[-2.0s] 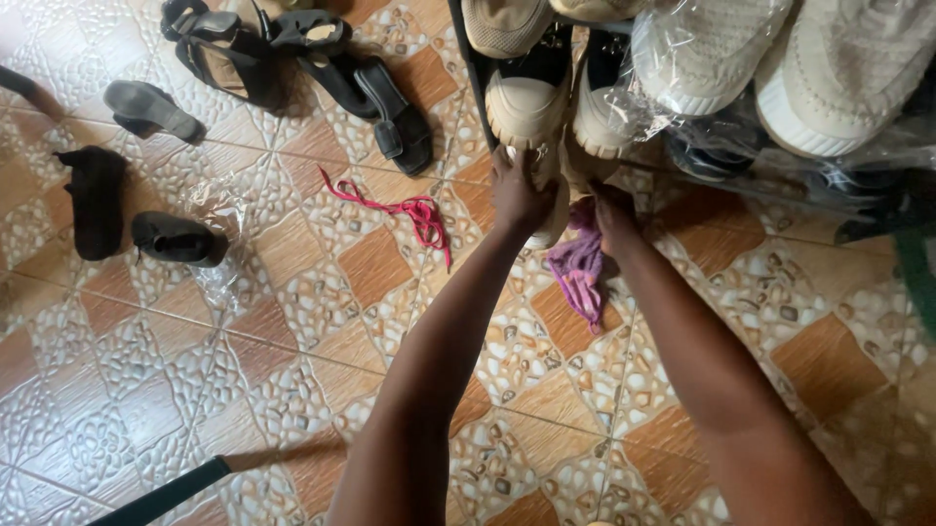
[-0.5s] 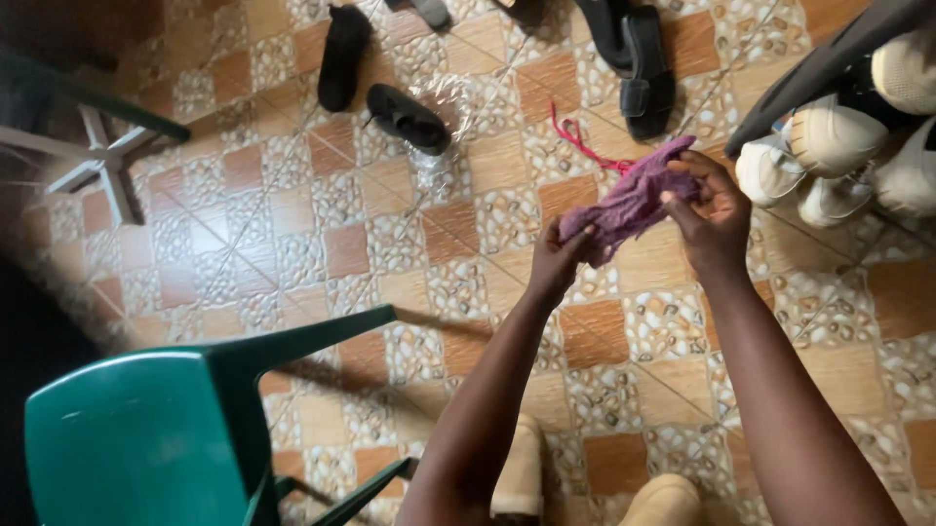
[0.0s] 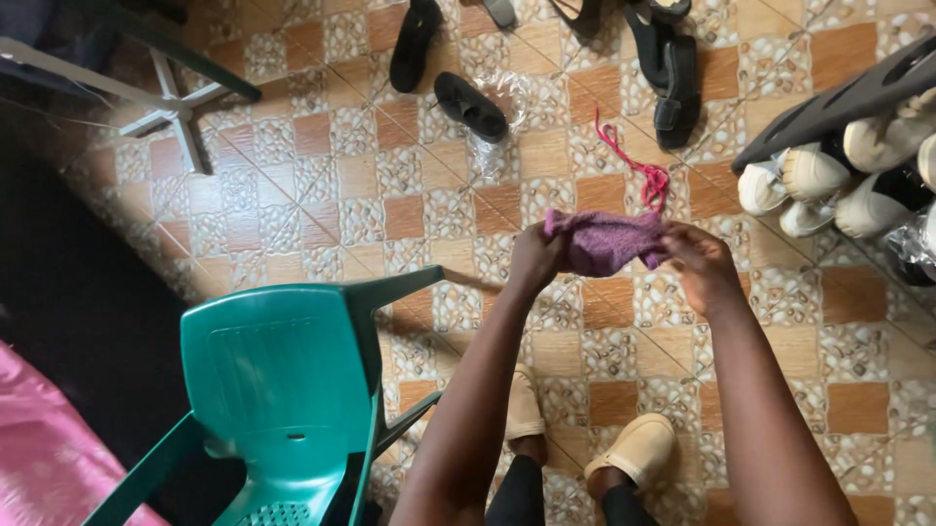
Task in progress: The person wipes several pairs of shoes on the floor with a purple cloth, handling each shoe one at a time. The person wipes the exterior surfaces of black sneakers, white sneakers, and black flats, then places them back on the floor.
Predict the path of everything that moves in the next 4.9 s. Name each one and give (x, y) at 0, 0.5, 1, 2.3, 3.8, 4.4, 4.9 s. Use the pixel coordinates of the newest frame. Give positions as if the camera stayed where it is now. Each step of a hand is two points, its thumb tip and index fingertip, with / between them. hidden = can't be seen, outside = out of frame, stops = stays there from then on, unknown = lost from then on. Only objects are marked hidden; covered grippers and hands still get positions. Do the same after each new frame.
purple cloth: (605, 241) (572, 207) (564, 168) (558, 110) (672, 74) (684, 56) (702, 93)
black lace-up sneaker: (471, 107) (471, 107) (471, 107) (471, 107) outside outside outside
left hand: (563, 229)/(568, 220) (623, 280)/(639, 228) (534, 135)/(531, 140) (522, 94)/(526, 102) (589, 9)/(587, 20) (647, 81)/(658, 73) (670, 10)/(678, 1)
right hand: (661, 242)/(663, 232) (646, 206)/(614, 208) (598, 143)/(577, 140) (563, 26)/(530, 33) outside outside (707, 18)/(703, 8)

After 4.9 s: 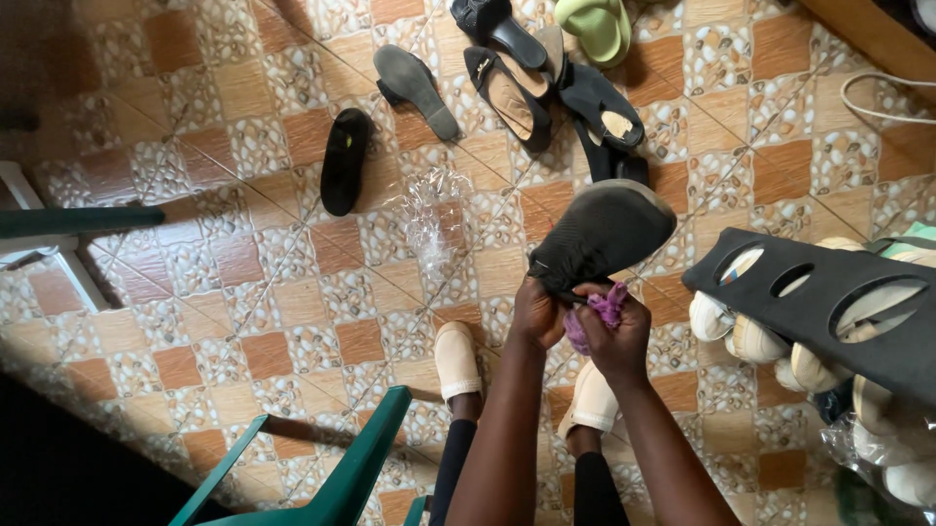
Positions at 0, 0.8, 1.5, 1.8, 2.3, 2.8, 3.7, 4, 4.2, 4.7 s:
purple cloth: (597, 314) (549, 239) (529, 234) (577, 163) (534, 300) (615, 297) hidden hidden hidden hidden
black lace-up sneaker: (600, 238) (545, 274) (533, 258) (543, 238) (532, 249) (567, 337) outside outside outside outside
left hand: (557, 262)/(566, 243) (542, 286)/(577, 274) (515, 267)/(549, 247) (505, 253)/(539, 232) (482, 278)/(524, 254) (535, 388)/(589, 369) outside unknown
right hand: (586, 305)/(582, 292) (561, 247)/(576, 208) (537, 247)/(531, 212) (592, 170)/(599, 125) (529, 299)/(536, 265) (618, 308)/(625, 265) unknown

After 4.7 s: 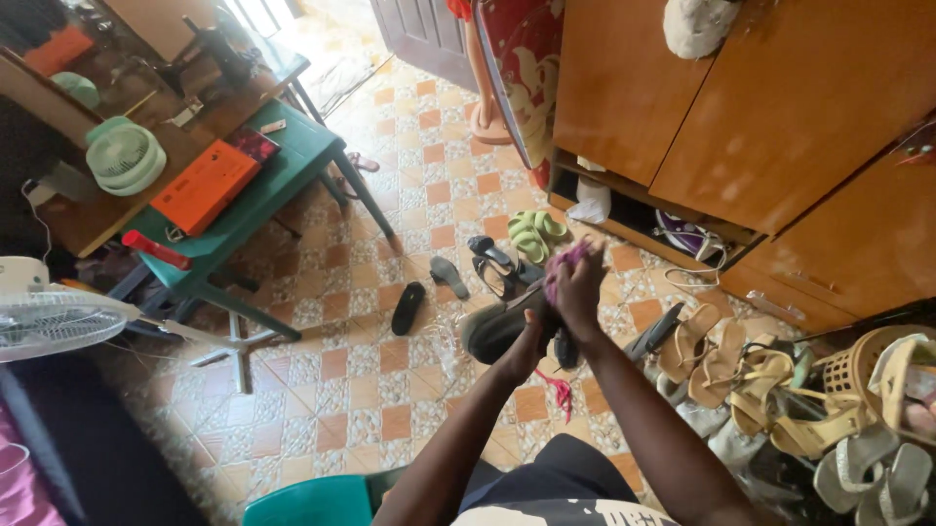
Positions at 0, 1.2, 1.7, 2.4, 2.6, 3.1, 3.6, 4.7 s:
purple cloth: (566, 263) (404, 260) (431, 323) (527, 250) (522, 253) (509, 260) (495, 267) (451, 277)
black lace-up sneaker: (506, 324) (405, 329) (415, 304) (503, 348) (499, 351) (493, 316) (480, 309) (489, 280)
left hand: (524, 308)/(562, 302) (410, 312)/(419, 280) (421, 295)/(429, 269) (520, 327)/(535, 302) (518, 329)/(527, 318) (506, 342)/(511, 326) (442, 289)/(470, 291) (420, 291)/(465, 278)
right hand: (564, 262)/(579, 242) (398, 240)/(408, 222) (441, 322)/(424, 298) (518, 239)/(520, 225) (506, 260)/(500, 259) (497, 232)/(488, 237) (488, 259)/(492, 260) (449, 310)/(439, 299)

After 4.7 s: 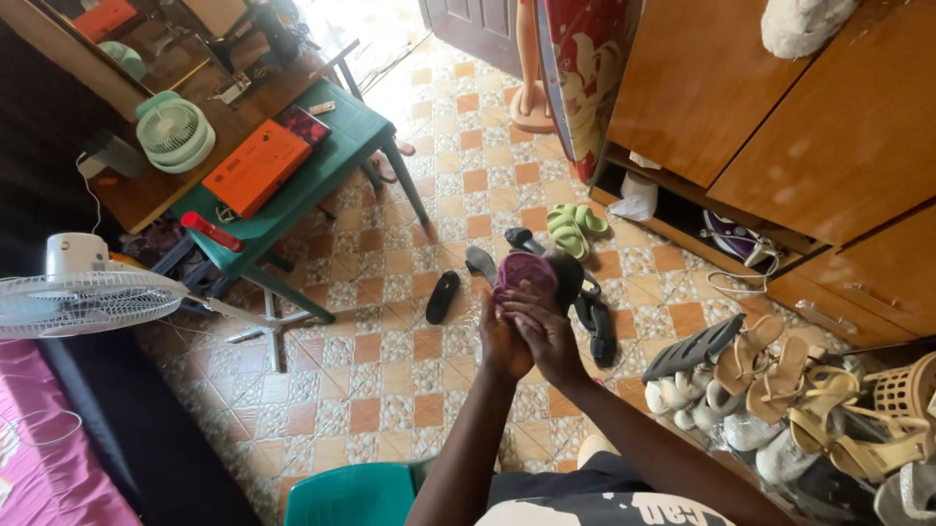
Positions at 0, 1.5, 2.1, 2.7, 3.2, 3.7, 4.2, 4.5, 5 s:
purple cloth: (524, 278) (571, 268) (654, 407) outside outside outside (668, 523) (668, 485) (680, 475)
black lace-up sneaker: (556, 281) (558, 321) (602, 363) outside outside outside (701, 491) (692, 463) (703, 464)
left hand: (485, 289)/(530, 278) (551, 355)/(566, 326) (543, 377)/(570, 368) (629, 474)/(648, 483) outside outside (691, 506)/(708, 493) (681, 467)/(696, 457) (663, 452)/(674, 445)
right hand: (521, 311)/(509, 299) (582, 256)/(571, 252) (670, 354)/(657, 370) outside outside outside outside (676, 491)/(676, 489) (699, 471)/(697, 468)

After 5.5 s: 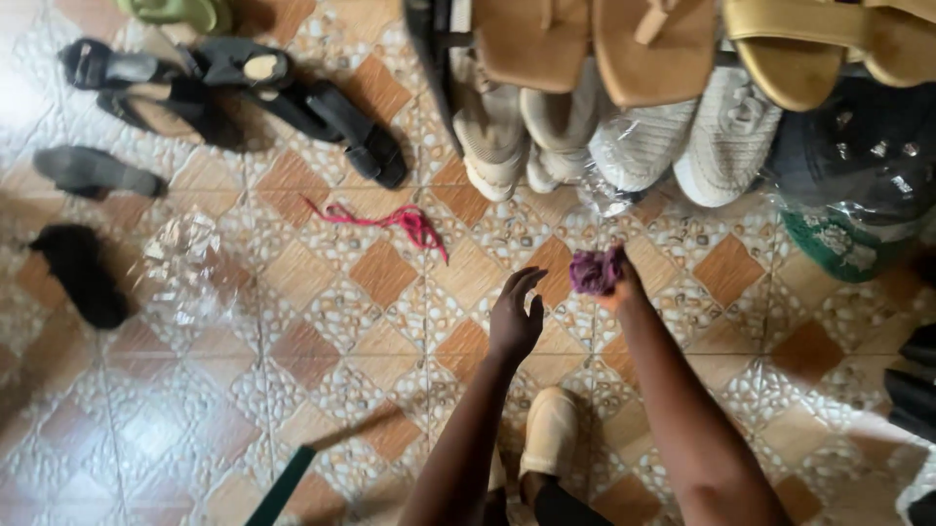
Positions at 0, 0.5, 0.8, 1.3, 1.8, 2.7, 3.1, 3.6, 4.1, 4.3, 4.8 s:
purple cloth: (594, 272) (425, 351) (261, 340) (83, 326) (217, 344) (246, 386) (225, 374) outside hidden hidden hidden
black lace-up sneaker: (82, 275) (82, 275) (82, 275) (82, 275) (91, 315) (88, 334) outside outside hidden hidden hidden
left hand: (534, 301)/(540, 273) (346, 334)/(335, 319) (227, 353)/(214, 343) (104, 322)/(85, 310) (103, 321)/(88, 314) (92, 349)/(88, 340) outside outside unknown
right hand: (618, 244)/(588, 251) (422, 345)/(418, 328) (265, 310)/(257, 318) (107, 326)/(103, 315) (218, 312)/(217, 329) (247, 367)/(257, 360) (243, 357)/(248, 343) outside unknown

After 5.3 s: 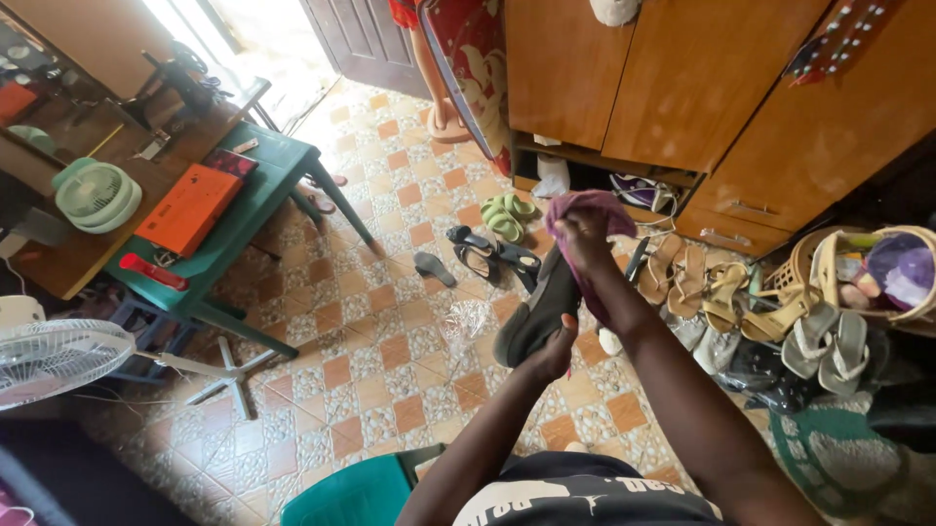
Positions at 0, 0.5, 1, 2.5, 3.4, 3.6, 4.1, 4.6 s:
purple cloth: (592, 222) (558, 259) (516, 257) (574, 252) (456, 257) (472, 255) (470, 294) (536, 285)
black lace-up sneaker: (538, 308) (512, 325) (493, 239) (488, 306) (490, 331) (495, 331) (496, 360) (503, 327)
left hand: (567, 317)/(573, 301) (511, 320)/(551, 297) (429, 288)/(498, 250) (487, 285)/(491, 297) (487, 291)/(488, 288) (497, 318)/(499, 301) (511, 318)/(507, 305) (524, 328)/(519, 313)
right hand: (553, 227)/(555, 227) (527, 236)/(525, 224) (516, 286)/(516, 245) (583, 214)/(582, 213) (472, 244)/(462, 236) (479, 234)/(478, 233) (479, 296)/(466, 297) (494, 261)/(494, 262)

